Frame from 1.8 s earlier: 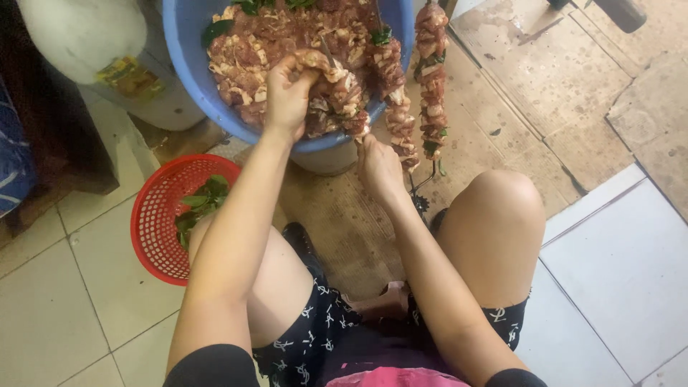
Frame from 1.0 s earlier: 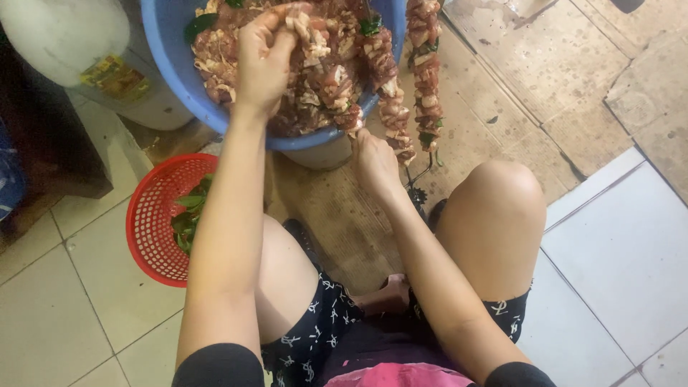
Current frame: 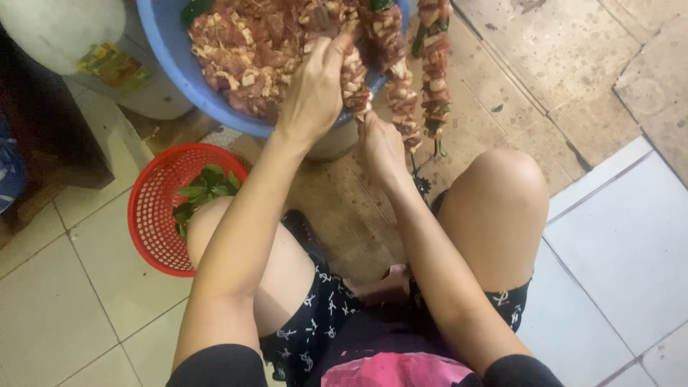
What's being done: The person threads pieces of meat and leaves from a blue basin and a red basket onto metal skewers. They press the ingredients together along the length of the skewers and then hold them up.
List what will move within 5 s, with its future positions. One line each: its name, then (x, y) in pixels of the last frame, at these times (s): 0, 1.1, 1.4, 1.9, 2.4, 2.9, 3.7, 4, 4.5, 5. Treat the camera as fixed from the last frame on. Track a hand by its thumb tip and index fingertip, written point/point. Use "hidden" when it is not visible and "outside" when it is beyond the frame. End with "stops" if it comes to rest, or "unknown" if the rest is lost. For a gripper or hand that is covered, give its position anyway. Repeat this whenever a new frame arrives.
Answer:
fatty strip of meat: (335, 48) (340, 63) (341, 63) (339, 63) (339, 63) (340, 65) (342, 69) (339, 66) (342, 67) hidden
dark red piece of meat: hidden (272, 9) (277, 7) outside (325, 40) (320, 26) (317, 43) (316, 20) (328, 23) (332, 39)
left hand: (330, 63)/(341, 31) (295, 45)/(283, 29) (293, 13)/(291, 4) (299, 7)/outside (317, 34)/(330, 28) (308, 27)/(322, 6) (305, 29)/(314, 28) (292, 4)/outside (311, 17)/outside (316, 29)/outside

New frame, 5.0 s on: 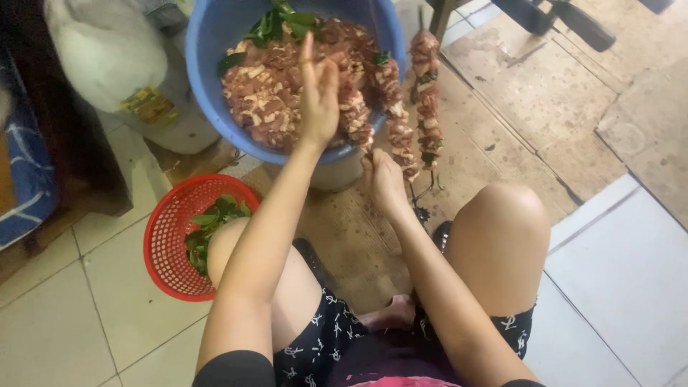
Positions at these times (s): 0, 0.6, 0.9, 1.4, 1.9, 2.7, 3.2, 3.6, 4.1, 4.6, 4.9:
three-pronged metal skewer with meat: (397, 119) (393, 121) (390, 112) (399, 100) (388, 94) (385, 86) (400, 75) (384, 79) (377, 91) stops
dark red piece of meat: (343, 75) hidden hidden hidden hidden (330, 70) (345, 59) (334, 81) (328, 91) stops
dark green leaf: (230, 62) (230, 62) (230, 62) (230, 62) (230, 62) (230, 62) (230, 62) (246, 51) (265, 37) hidden hidden
left hand: (330, 67)/(324, 41) (333, 64)/(346, 69) (318, 35)/(336, 45) (331, 64)/(347, 71) (340, 86)/(333, 93) (303, 63)/(307, 55) (366, 129)/(346, 108) (231, 59)/(235, 58) (258, 33)/(264, 17) (243, 46)/(245, 30) (258, 68)/(265, 55)
right hand: (366, 161)/(372, 159) (381, 206)/(409, 181) (382, 199)/(412, 177) (376, 162)/(418, 140) (373, 166)/(413, 145) (374, 164)/(411, 138) (382, 160)/(421, 145) (389, 179)/(417, 154) (382, 184)/(409, 151) stops

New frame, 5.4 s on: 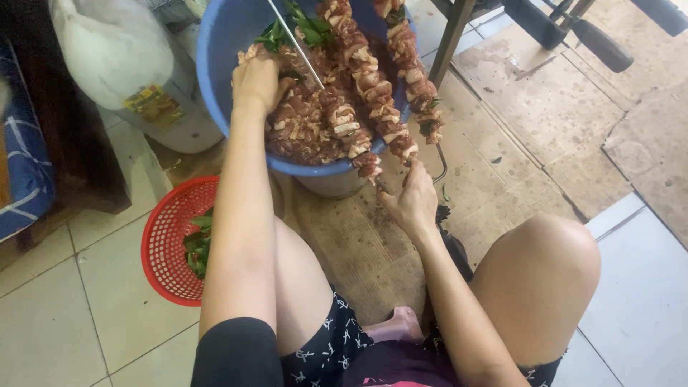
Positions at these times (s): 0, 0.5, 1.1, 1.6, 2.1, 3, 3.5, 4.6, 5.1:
dark green leaf: hidden hidden (262, 40) (269, 4) (328, 75) (327, 88) (327, 90) (328, 89) (323, 92)
pink chunk of meat: hidden hidden hidden hidden hidden (281, 58) (268, 10) (292, 45) (287, 31)
left hand: (290, 82)/(284, 71) (289, 72)/(279, 83) (258, 36)/(261, 29) outside (318, 70)/(331, 70) (299, 65)/(297, 62) outside (292, 58)/(295, 55) (266, 10)/(270, 9)

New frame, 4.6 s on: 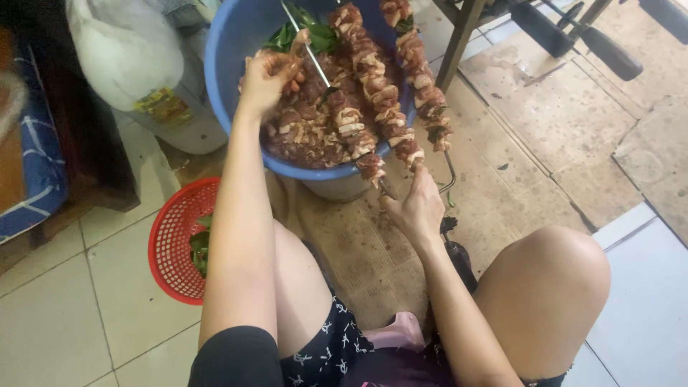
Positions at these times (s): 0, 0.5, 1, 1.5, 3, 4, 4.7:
dark green leaf: (330, 92) (326, 96) (325, 96) (326, 95) (327, 99) (328, 97) (325, 106)
pink chunk of meat: (296, 49) (291, 35) (293, 36) (299, 46) (312, 60) (311, 60) (308, 70)
left hand: (296, 62)/(298, 59) (270, 15)/(274, 14) (269, 12)/(280, 18) (271, 85)/(272, 70) (267, 82)/(273, 67) outside (271, 19)/(277, 18)

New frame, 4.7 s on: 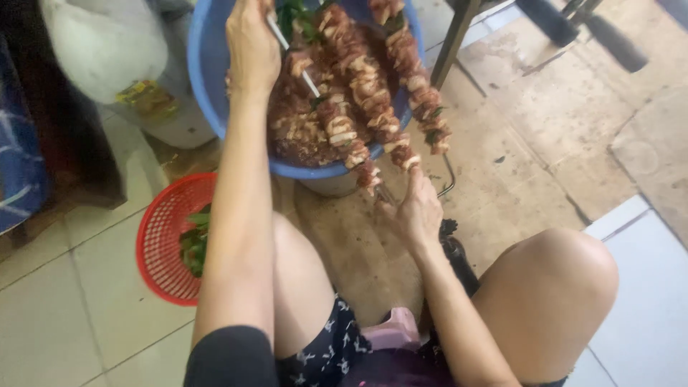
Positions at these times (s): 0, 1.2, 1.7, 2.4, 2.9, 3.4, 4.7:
pale folded piece of meat: (261, 9) (250, 22) (272, 22) (268, 25) (267, 33) (268, 27) (275, 37)
left hand: (257, 7)/(264, 7) (248, 13)/(261, 19) (274, 29)/(267, 8) (258, 12)/outside (269, 42)/(268, 16) (251, 12)/(264, 8) (251, 3)/(253, 11)

